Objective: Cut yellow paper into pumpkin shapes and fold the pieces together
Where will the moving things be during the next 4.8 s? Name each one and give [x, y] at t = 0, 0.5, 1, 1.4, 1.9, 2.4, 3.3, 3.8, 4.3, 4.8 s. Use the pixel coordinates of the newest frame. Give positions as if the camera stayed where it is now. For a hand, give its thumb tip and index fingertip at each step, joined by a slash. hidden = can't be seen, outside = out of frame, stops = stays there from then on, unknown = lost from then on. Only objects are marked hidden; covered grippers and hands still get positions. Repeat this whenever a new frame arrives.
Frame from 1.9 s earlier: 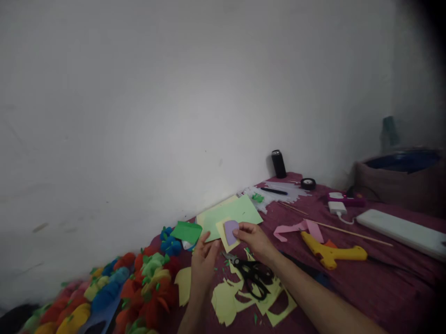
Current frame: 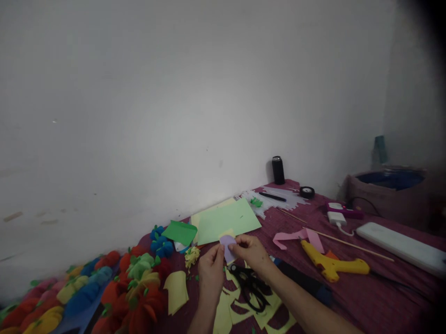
purple paper template: [228, 249] [231, 250] [234, 249] [235, 248] [233, 251] [233, 251] [223, 244] [224, 245] [225, 245] [221, 242]
folded yellow paper piece: [227, 246] [231, 246] [235, 246] [236, 245] [235, 248] [234, 248] [224, 240] [224, 241] [225, 241] [221, 238]
left hand: [224, 247]/[228, 246] [226, 247]/[230, 246] [232, 253]/[236, 254] [235, 255]/[238, 261] [228, 250]/[231, 256] [229, 250]/[232, 258] [222, 246]/[223, 249] [223, 247]/[224, 251] [222, 246]/[224, 254] [219, 245]/[222, 252]
right hand: [230, 245]/[233, 251] [232, 242]/[235, 232] [235, 241]/[237, 230] [235, 241]/[236, 232] [234, 243]/[234, 240] [233, 244]/[234, 242] [227, 252]/[228, 259] [228, 250]/[230, 258] [229, 250]/[232, 258] [231, 244]/[234, 255]

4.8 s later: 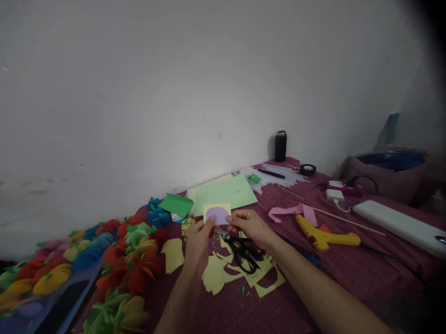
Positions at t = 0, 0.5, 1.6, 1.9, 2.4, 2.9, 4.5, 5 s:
purple paper template: [217, 215] [217, 215] [217, 215] [218, 215] [219, 215] [221, 217] [205, 217] [190, 214]
folded yellow paper piece: [217, 212] [217, 212] [216, 212] [217, 211] [218, 212] [220, 214] [203, 214] [186, 212]
left hand: [214, 217]/[217, 224] [214, 217]/[217, 226] [214, 217]/[218, 221] [215, 218]/[220, 223] [216, 219]/[220, 225] [212, 217]/[219, 215] [206, 216]/[208, 214] [188, 213]/[191, 211]
right hand: [227, 217]/[229, 227] [225, 222]/[228, 228] [227, 218]/[230, 229] [227, 216]/[230, 228] [228, 213]/[230, 223] [226, 217]/[230, 226] [224, 226]/[222, 225] [257, 263]/[241, 244]

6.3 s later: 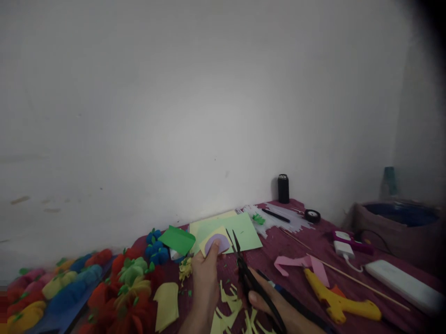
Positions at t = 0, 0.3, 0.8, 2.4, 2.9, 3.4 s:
purple paper template: [218, 242] [219, 244] [219, 244] [218, 244] [227, 249] [231, 253]
folded yellow paper piece: [214, 239] [216, 241] [215, 241] [214, 240] [223, 245] [228, 249]
black scissors: [247, 277] [247, 280] [245, 280] [249, 276] [259, 280] [259, 277]
left hand: [217, 240]/[217, 240] [219, 242]/[219, 241] [218, 243]/[221, 244] [218, 241]/[218, 240] [228, 246]/[228, 247] [233, 250]/[233, 250]
right hand: [251, 297]/[236, 268] [250, 295]/[235, 275] [245, 295]/[237, 280] [250, 293]/[247, 291] [265, 301]/[252, 291] [264, 298]/[252, 288]

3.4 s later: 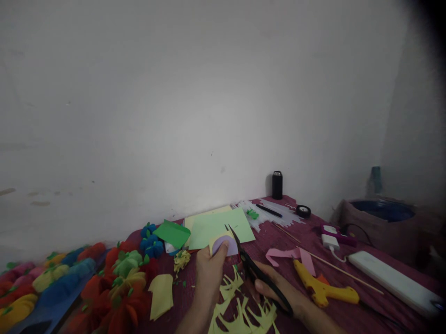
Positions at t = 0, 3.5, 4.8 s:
purple paper template: [226, 245] [244, 269] [252, 280]
folded yellow paper piece: [222, 241] [241, 262] [249, 271]
black scissors: [252, 267] [287, 280] [288, 283]
left hand: [227, 242]/[228, 242] [248, 266]/[250, 276] [256, 279]/[258, 285]
right hand: [255, 285]/[245, 278] [302, 303]/[285, 297] [307, 309]/[279, 294]

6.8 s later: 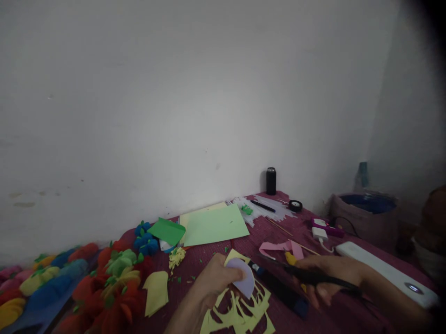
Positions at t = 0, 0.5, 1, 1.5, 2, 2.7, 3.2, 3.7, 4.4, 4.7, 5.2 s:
purple paper template: [242, 276] [244, 279] [247, 287] [244, 255] [237, 259] [233, 261] [233, 262] [243, 272] [245, 274] stops
folded yellow paper piece: [238, 265] [239, 267] [242, 273] [243, 250] [235, 253] [236, 256] [236, 257] [245, 266] [246, 269] stops
black scissors: [307, 275] [259, 258] [251, 261] [260, 239] [254, 244] [293, 297] [292, 299] [285, 290] stops
left hand: [244, 276]/[248, 281] [245, 278]/[250, 282] [247, 284]/[248, 295] [244, 252]/[245, 241] [239, 251]/[241, 246] [237, 248]/[237, 248] [238, 249]/[238, 252] [248, 259]/[247, 261] [249, 261]/[248, 264] stops
right hand: [322, 298]/[300, 287] [256, 274]/[247, 251] [256, 280]/[241, 259] [248, 252]/[253, 231] [241, 257]/[244, 234] [307, 329]/[289, 311] [307, 331]/[286, 310] [294, 319]/[277, 301] [289, 314]/[276, 305] [290, 311]/[274, 303] [293, 312]/[279, 304]

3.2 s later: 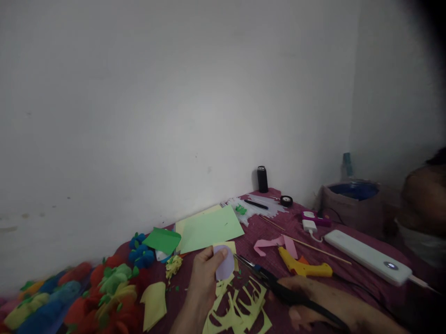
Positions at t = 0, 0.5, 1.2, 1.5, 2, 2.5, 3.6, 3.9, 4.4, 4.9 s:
purple paper template: [224, 263] [234, 272] [235, 274] [235, 275] [236, 276] [236, 275] [238, 279] [238, 280] [239, 283] [231, 286]
folded yellow paper piece: [226, 258] [235, 266] [236, 268] [236, 269] [237, 270] [237, 270] [238, 274] [238, 275] [239, 279] [231, 284]
black scissors: [281, 291] [273, 284] [270, 282] [270, 282] [272, 282] [271, 283] [281, 279] [280, 278] [277, 274] [268, 269]
left hand: [228, 250]/[229, 253] [237, 258]/[238, 260] [239, 260]/[238, 264] [239, 261]/[238, 263] [240, 262]/[238, 266] [240, 262]/[239, 265] [244, 267]/[241, 272] [244, 268]/[242, 272] [246, 273]/[244, 275] [235, 275]/[234, 279]
right hand: [294, 320]/[277, 303] [281, 310]/[267, 296] [276, 305]/[266, 300] [277, 303]/[265, 298] [280, 303]/[269, 299] [279, 306]/[263, 295] [287, 300]/[271, 290] [287, 300]/[272, 290] [293, 297]/[277, 287] [276, 287]/[268, 282]

